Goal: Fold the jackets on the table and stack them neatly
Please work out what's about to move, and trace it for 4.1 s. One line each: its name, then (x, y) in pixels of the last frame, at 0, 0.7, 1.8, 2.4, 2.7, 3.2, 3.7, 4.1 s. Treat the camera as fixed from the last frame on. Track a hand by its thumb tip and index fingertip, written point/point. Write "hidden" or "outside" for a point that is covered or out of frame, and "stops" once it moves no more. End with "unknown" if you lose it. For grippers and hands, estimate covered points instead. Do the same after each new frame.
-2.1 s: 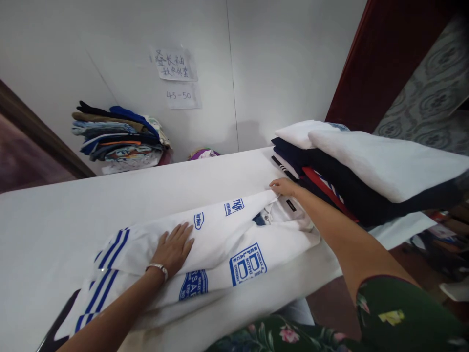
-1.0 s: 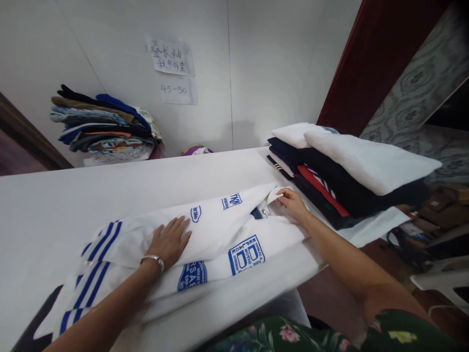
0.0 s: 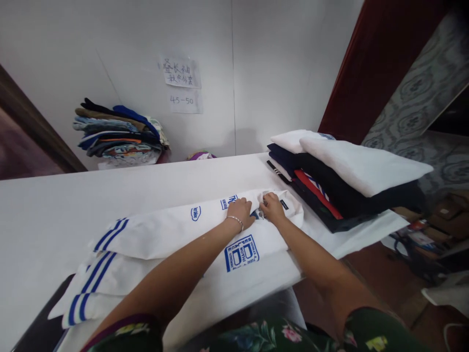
white jacket with blue stripes and logos: (196, 240) (194, 239) (196, 244) (217, 245) (217, 245) (217, 245) (203, 244) (203, 244)
left hand: (255, 217)/(251, 208) (240, 197)/(241, 204) (241, 220)/(237, 209) (244, 228)/(235, 213) (222, 226)/(218, 218) (158, 233)/(154, 232) (128, 230)/(107, 233) (174, 245)/(175, 236)
right hand: (262, 202)/(261, 203) (253, 208)/(251, 204) (264, 200)/(262, 194) (246, 205)/(244, 198) (238, 219)/(235, 210) (238, 219)/(236, 212) (236, 254)/(233, 237) (303, 235)/(297, 228)

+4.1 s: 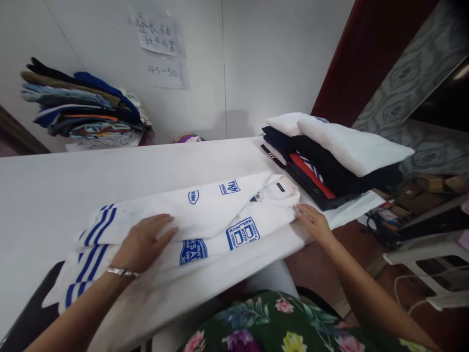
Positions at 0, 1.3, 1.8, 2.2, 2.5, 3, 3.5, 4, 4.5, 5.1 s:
white jacket with blue stripes and logos: (199, 227) (214, 224) (213, 224) (212, 223) (212, 223) (215, 223) (214, 225) (207, 225) stops
left hand: (171, 228)/(171, 220) (121, 219)/(98, 222) (123, 217)/(96, 216) unknown
right hand: (297, 213)/(291, 208) (194, 229)/(191, 213) (198, 232)/(195, 218) (198, 231)/(195, 217) (207, 230)/(203, 217) (250, 248)/(238, 234) (272, 234)/(264, 221) (292, 220)/(283, 210) (294, 218)/(282, 211) (269, 210)/(261, 200)

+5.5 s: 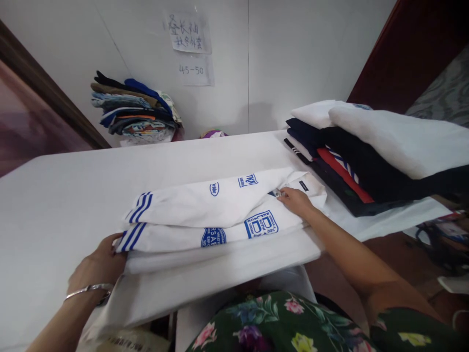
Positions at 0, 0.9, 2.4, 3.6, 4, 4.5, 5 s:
white jacket with blue stripes and logos: (224, 215) (225, 213) (239, 218) (221, 219) (221, 222) (217, 222) (221, 218)
left hand: (126, 245)/(120, 235) (189, 224)/(200, 218) (172, 197)/(173, 193) (195, 205)/(194, 196) (195, 204)/(193, 195) (196, 203)/(193, 194) (201, 210)/(202, 199)
right hand: (278, 198)/(278, 195) (266, 200)/(257, 193) (235, 204)/(234, 193) (253, 183)/(252, 178) (286, 174)/(285, 176) (313, 177)/(309, 177) (322, 217)/(317, 208)

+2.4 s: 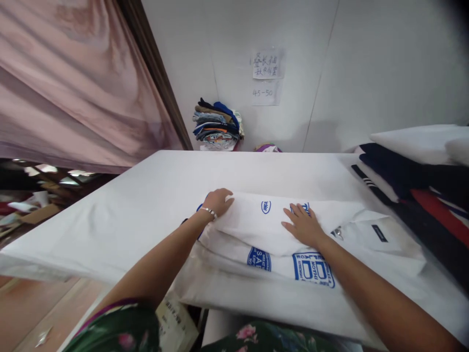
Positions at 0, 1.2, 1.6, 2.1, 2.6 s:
white jacket with blue stripes and logos: (286, 240) (265, 233) (263, 235) (260, 234) (267, 233)
left hand: (231, 199)/(231, 196) (246, 212)/(245, 202) (245, 210)/(245, 201) (247, 210)/(245, 200) (253, 220)/(253, 208)
right hand: (283, 223)/(283, 211) (307, 207)/(307, 201) (352, 207)/(349, 208) (399, 224)/(390, 221) (411, 288)/(401, 269)

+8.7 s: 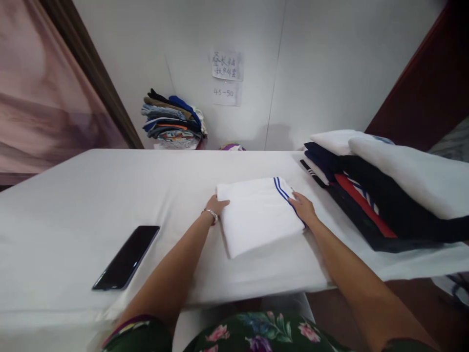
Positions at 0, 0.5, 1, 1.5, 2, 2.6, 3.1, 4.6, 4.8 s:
left hand: (230, 201)/(224, 196) (225, 186)/(222, 184) (223, 188)/(223, 187) (224, 186)/(221, 186) (225, 189)/(218, 186) (225, 190)/(217, 186) unknown
right hand: (289, 199)/(291, 193) (282, 225)/(278, 213) (288, 226)/(287, 213) (298, 220)/(302, 210) (296, 221)/(299, 212) (296, 222)/(299, 212) (292, 211)/(304, 200) (257, 188)/(258, 179) (261, 187)/(264, 178)

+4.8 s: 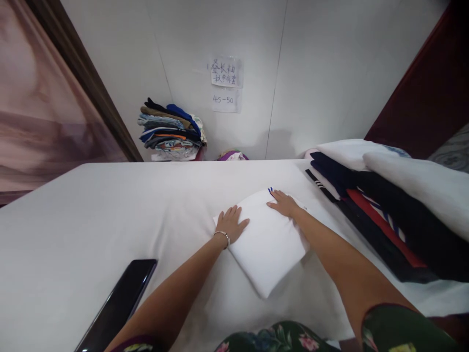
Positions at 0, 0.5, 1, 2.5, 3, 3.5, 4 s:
white jacket with blue stripes and logos: (264, 237) (265, 235) (266, 235) (265, 235) (253, 240) stops
left hand: (247, 220)/(242, 209) (248, 219)/(242, 209) (247, 218)/(241, 208) (238, 221)/(231, 216) (220, 219)/(207, 209) (243, 243)/(237, 225) (244, 243)/(238, 226)
right hand: (268, 203)/(270, 192) (259, 210)/(260, 201) (293, 215)/(294, 206) (300, 213)/(307, 203) (293, 233)/(296, 213) (265, 209)/(269, 200) (264, 223)/(266, 211)

